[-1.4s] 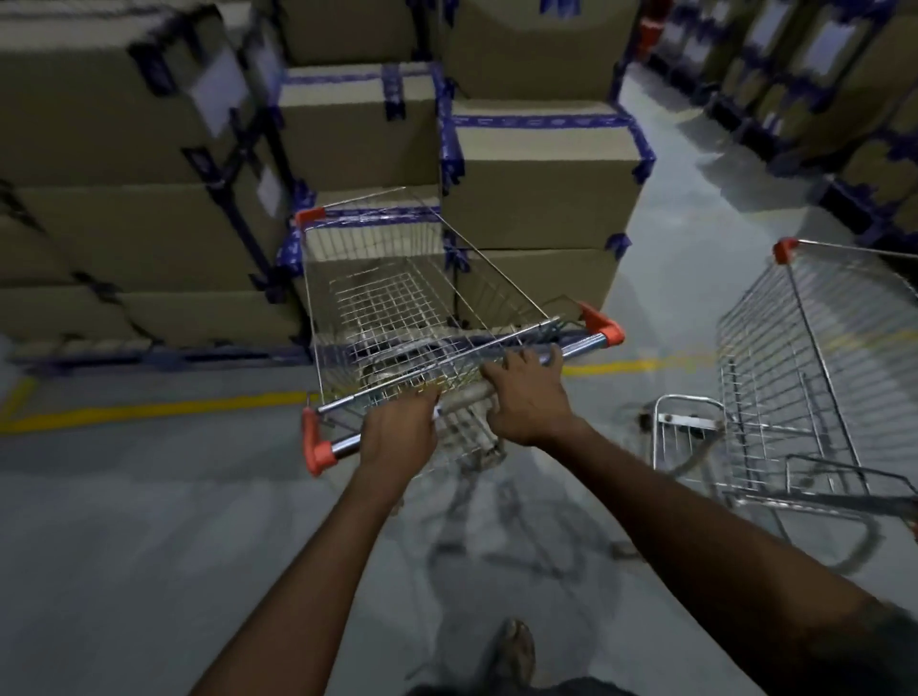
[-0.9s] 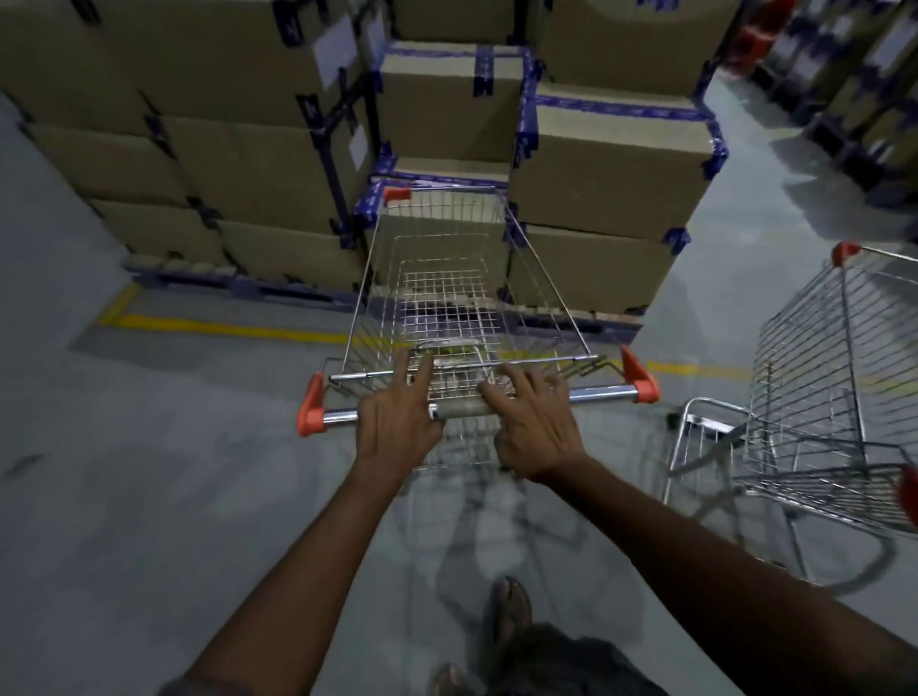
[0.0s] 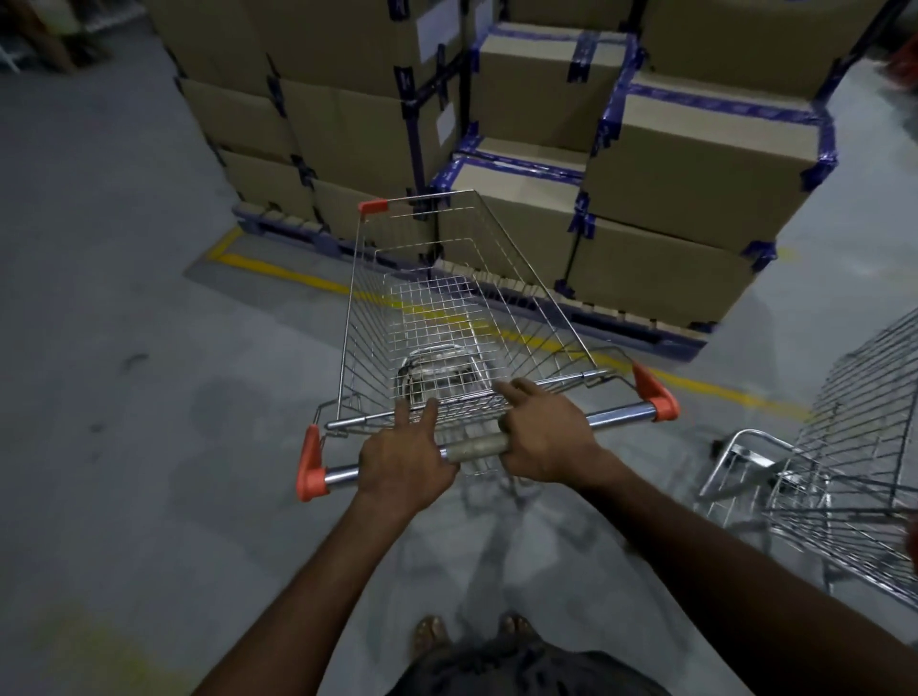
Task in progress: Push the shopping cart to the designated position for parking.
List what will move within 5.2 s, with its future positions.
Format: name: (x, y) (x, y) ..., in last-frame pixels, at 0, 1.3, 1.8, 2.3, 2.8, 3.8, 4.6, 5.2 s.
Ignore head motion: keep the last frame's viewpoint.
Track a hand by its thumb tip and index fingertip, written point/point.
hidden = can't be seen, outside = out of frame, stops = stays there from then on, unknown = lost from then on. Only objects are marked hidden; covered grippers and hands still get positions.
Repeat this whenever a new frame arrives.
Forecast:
wire shopping cart with taped handle: (448, 323) (107, 400) (0, 368) outside outside outside outside outside
left hand: (458, 453)/(432, 390) (137, 533)/(108, 471) (119, 469)/(81, 417) outside outside outside outside outside
right hand: (510, 453)/(517, 441) (190, 494)/(186, 441) (77, 426)/(116, 396) outside/(30, 346) outside outside outside outside

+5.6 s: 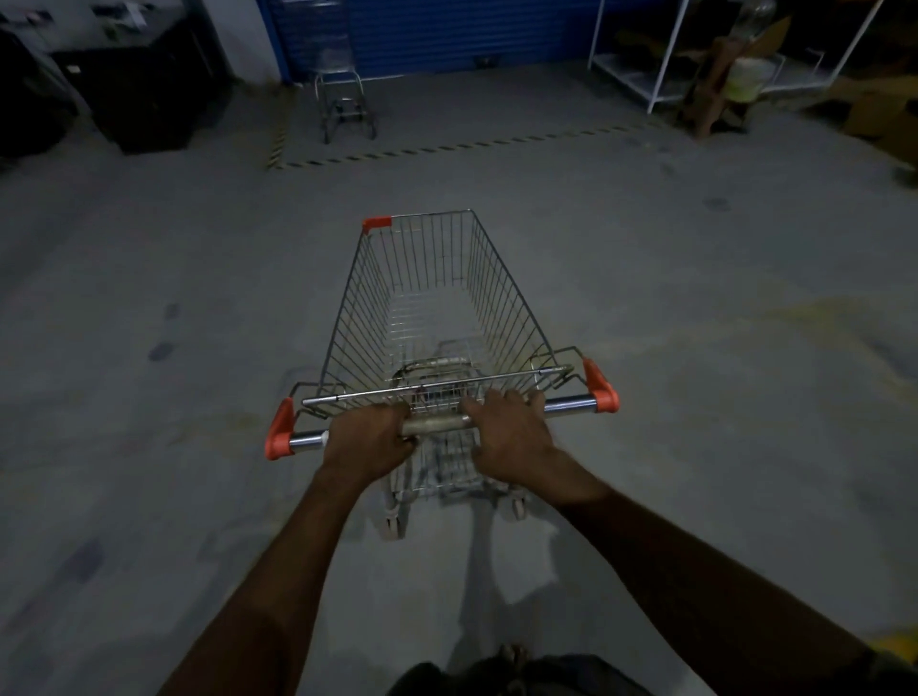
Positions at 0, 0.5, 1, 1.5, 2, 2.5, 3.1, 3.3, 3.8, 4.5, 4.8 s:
wire shopping cart with taped handle: (433, 330) (417, 260) (406, 202) (410, 157) (407, 120) (404, 96) (408, 71) (407, 65) (400, 48) (390, 33) (389, 26)
left hand: (410, 445)/(397, 428) (410, 309)/(403, 287) (390, 228)/(387, 228) (384, 171)/(376, 165) (397, 127)/(391, 126) (383, 95)/(379, 98) (386, 65)/(384, 67) (390, 60)/(388, 61) (387, 42)/(385, 36) (376, 26)/(378, 19) (375, 17)/(377, 18)
right hand: (480, 454)/(467, 406) (449, 300)/(458, 289) (422, 222)/(427, 217) (424, 169)/(426, 165) (421, 116)/(429, 121) (409, 81)/(413, 89) (400, 56)/(398, 52) (405, 52)/(403, 50) (402, 40)/(399, 35) (384, 19)/(388, 20) (381, 12)/(389, 19)

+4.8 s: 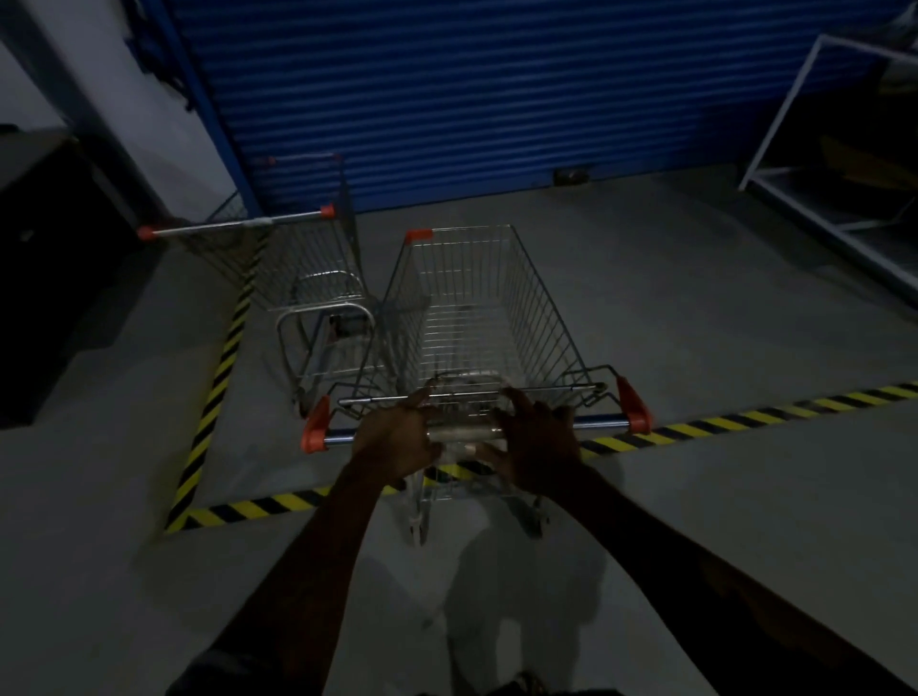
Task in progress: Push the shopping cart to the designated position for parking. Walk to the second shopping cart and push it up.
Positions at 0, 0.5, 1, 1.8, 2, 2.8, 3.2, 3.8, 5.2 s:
wire shopping cart with taped handle: (466, 340) (468, 266) (457, 219) (423, 181) (414, 172) (397, 170) (403, 185) stops
left hand: (440, 453)/(442, 422) (426, 318)/(431, 302) (402, 253)/(409, 245) (383, 198)/(390, 192) (371, 184)/(373, 179) (424, 190)/(429, 165) (461, 193)/(465, 175) (438, 231)/(440, 205) (611, 401)/(650, 361)
right hand: (467, 445)/(490, 420) (439, 301)/(465, 308) (420, 233)/(442, 247) (413, 193)/(428, 182) (408, 199)/(413, 171) (452, 190)/(460, 176) (493, 197)/(501, 185) (479, 223)/(486, 206) (667, 430)/(705, 430)

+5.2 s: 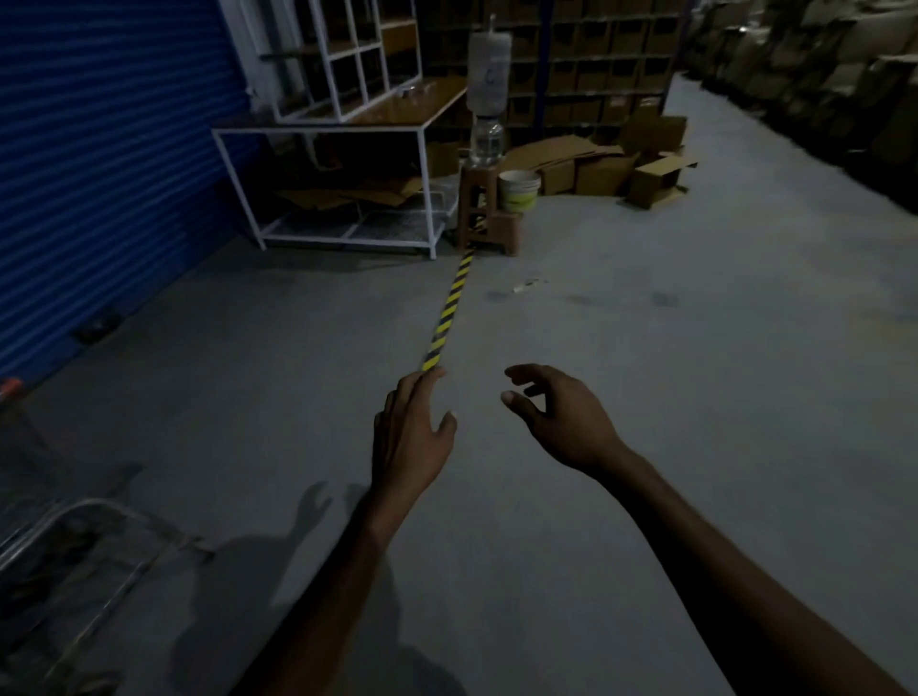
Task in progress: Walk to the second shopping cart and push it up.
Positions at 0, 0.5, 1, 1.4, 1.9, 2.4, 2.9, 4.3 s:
left hand: (449, 413)/(440, 369) (723, 413)/(729, 362) outside outside outside outside outside unknown
right hand: (502, 389)/(506, 371) (836, 407)/(825, 384) outside outside outside outside outside unknown

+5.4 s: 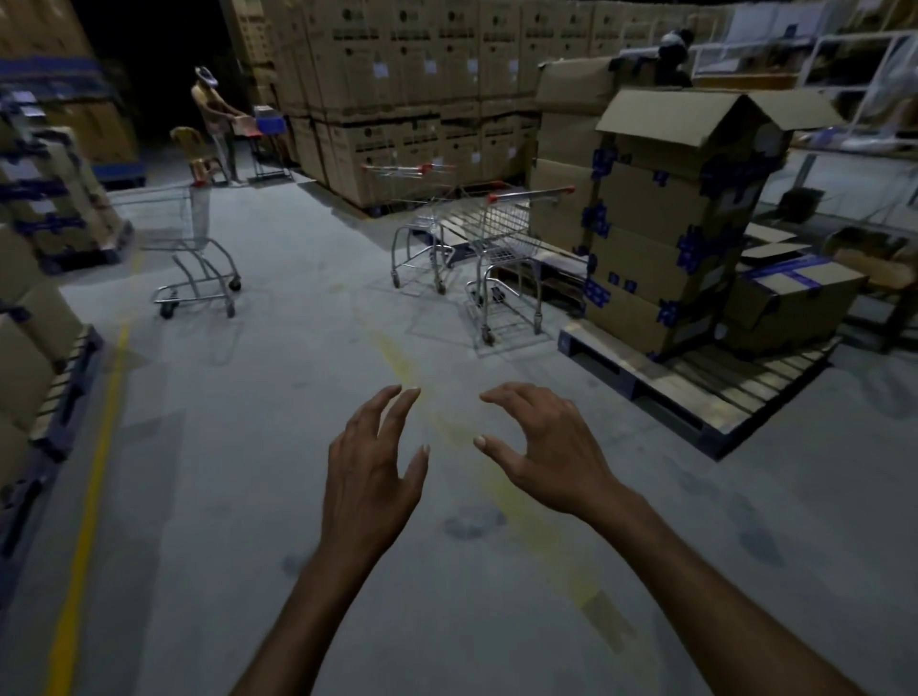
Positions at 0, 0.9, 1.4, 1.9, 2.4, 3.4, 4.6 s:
wire shopping cart with chrome handle: (509, 247) (509, 247) (509, 247) (509, 247) (509, 247) (504, 175) (487, 190)
left hand: (425, 448)/(411, 389) (448, 264)/(441, 236) (441, 221)/(438, 199) (465, 202)/(464, 182) (491, 185)/(491, 169) (510, 197)/(514, 184) (492, 200)/(473, 213)
right hand: (480, 435)/(484, 395) (465, 260)/(469, 237) (456, 222)/(463, 201) (477, 205)/(484, 186) (501, 186)/(505, 172) (519, 197)/(521, 192) (507, 211)/(505, 217)

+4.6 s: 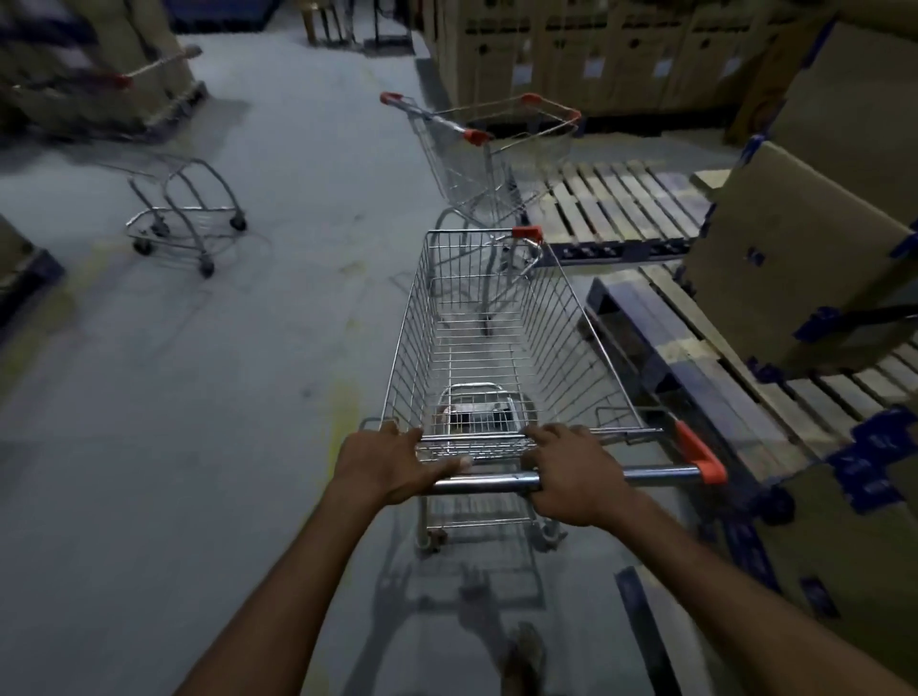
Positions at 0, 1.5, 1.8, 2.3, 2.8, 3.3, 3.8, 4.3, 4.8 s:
wire shopping cart with chrome handle: (495, 366) outside outside outside hidden hidden hidden hidden hidden
left hand: (467, 458)/(421, 427) outside outside outside outside unknown
right hand: (520, 492)/(523, 472) outside outside outside outside outside unknown

